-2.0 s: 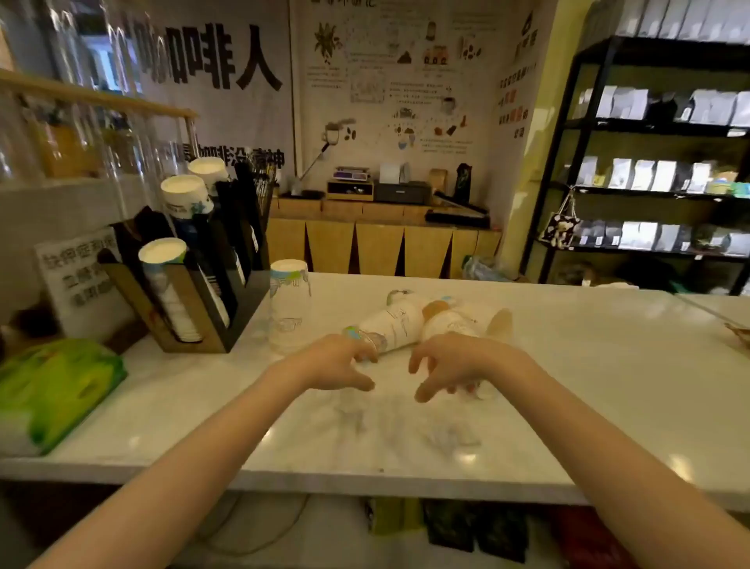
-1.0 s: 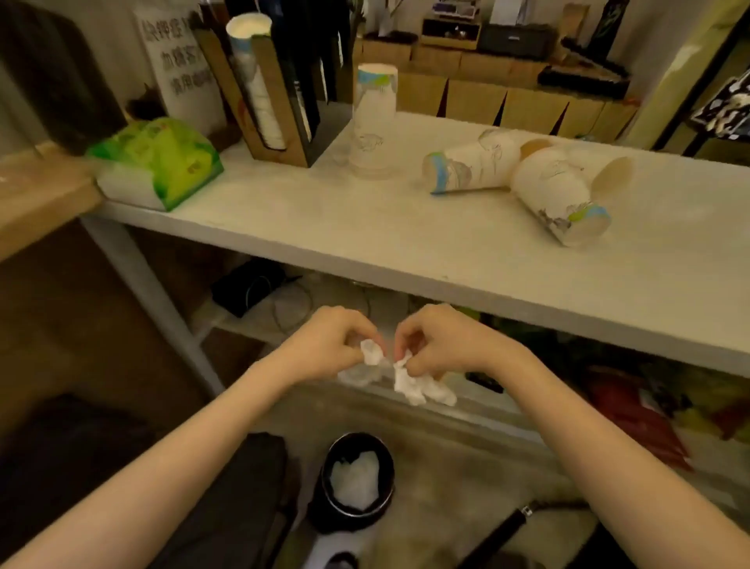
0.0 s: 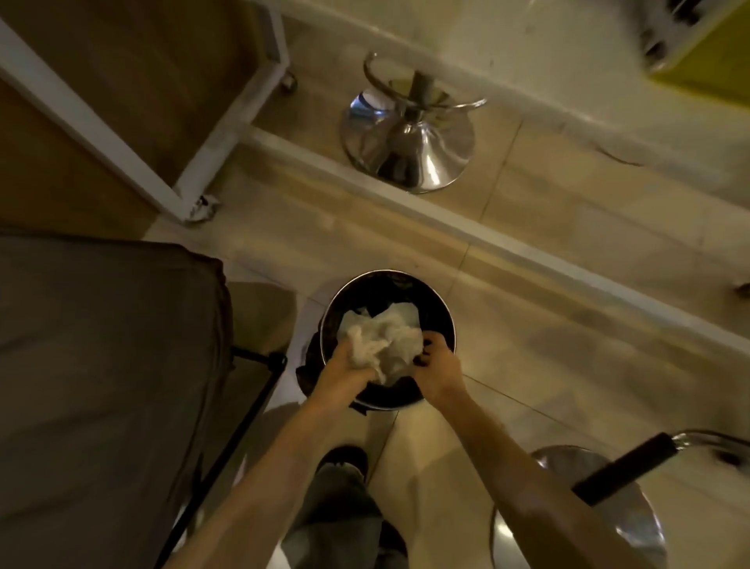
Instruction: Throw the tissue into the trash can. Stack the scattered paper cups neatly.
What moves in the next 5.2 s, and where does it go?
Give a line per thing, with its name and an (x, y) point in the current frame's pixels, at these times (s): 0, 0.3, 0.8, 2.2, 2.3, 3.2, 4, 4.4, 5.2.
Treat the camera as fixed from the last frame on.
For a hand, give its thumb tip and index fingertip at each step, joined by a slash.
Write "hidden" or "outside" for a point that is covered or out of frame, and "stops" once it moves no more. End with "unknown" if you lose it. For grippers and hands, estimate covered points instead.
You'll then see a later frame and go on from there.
right hand: (409, 364)/(419, 341) (418, 373)/(434, 336) unknown

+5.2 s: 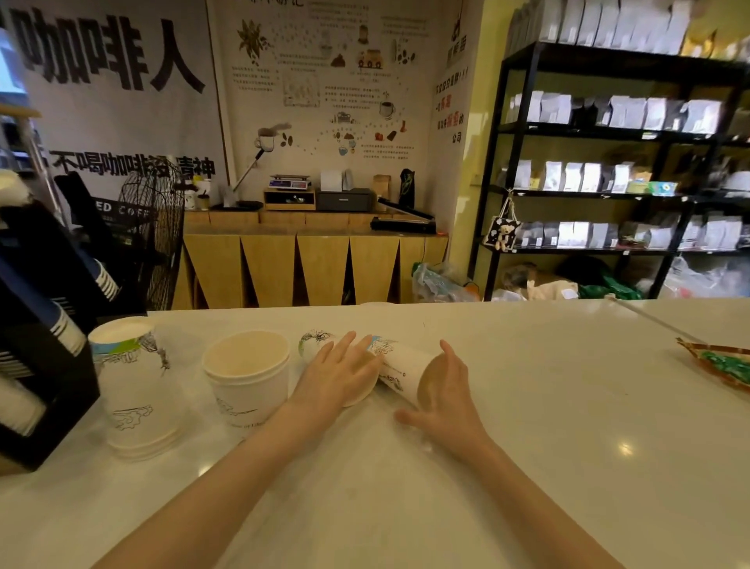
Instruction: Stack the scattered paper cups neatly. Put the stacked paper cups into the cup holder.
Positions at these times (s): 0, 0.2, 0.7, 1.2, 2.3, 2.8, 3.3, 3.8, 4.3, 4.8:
white paper cup with blue base: (251, 393) (251, 393) (251, 393) (251, 393) (241, 416) (250, 412) (241, 344) (141, 227) (109, 294) (127, 358)
white printed paper cup: (336, 365) (337, 365) (321, 259) (189, 306) (215, 367) hidden hidden hidden hidden hidden
white paper cup with plant drawing: (407, 370) (411, 367) (414, 301) (289, 189) (117, 373) hidden hidden hidden hidden hidden
left hand: (347, 384)/(384, 343) (345, 416)/(372, 357) (354, 284)/(304, 193) (248, 305)/(198, 217) (275, 384)/(219, 304) (269, 387)/(266, 319) (192, 325)/(199, 269) (166, 306)/(93, 244) (158, 349)/(94, 334) (173, 409)/(111, 384)
right hand: (395, 414)/(440, 339) (407, 402)/(442, 338) (427, 303)/(452, 291) (390, 185)/(383, 169) (234, 362)/(268, 287) (237, 460)/(233, 389) (264, 377)/(276, 329) (127, 211)/(173, 154) (71, 280)/(108, 223) (87, 353)/(121, 291)

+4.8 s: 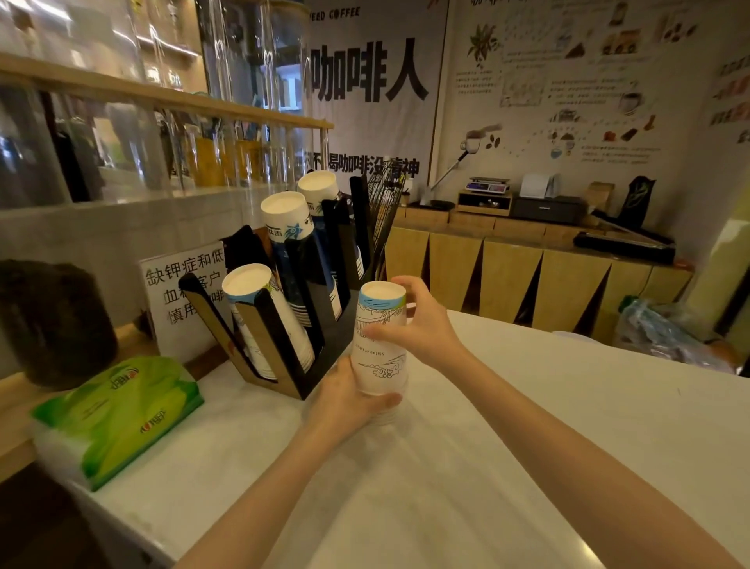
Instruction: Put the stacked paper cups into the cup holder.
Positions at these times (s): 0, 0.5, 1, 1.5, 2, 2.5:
white paper cup with blue base: (381, 338) (379, 338) (372, 288) (230, 103) (227, 214) (224, 268)
short stack of paper cups: (381, 402) (376, 414) (352, 381) (83, 188) (83, 270) hidden
left hand: (405, 395)/(359, 353) (397, 392)/(357, 346) (394, 344)/(362, 305) (270, 188)/(247, 157) (246, 275)/(236, 230) (244, 294)/(242, 261)
right hand: (362, 327)/(387, 280) (376, 363)/(392, 349) (376, 310)/(377, 306) (240, 155)/(263, 163) (236, 240)/(252, 245) (284, 280)/(282, 293)

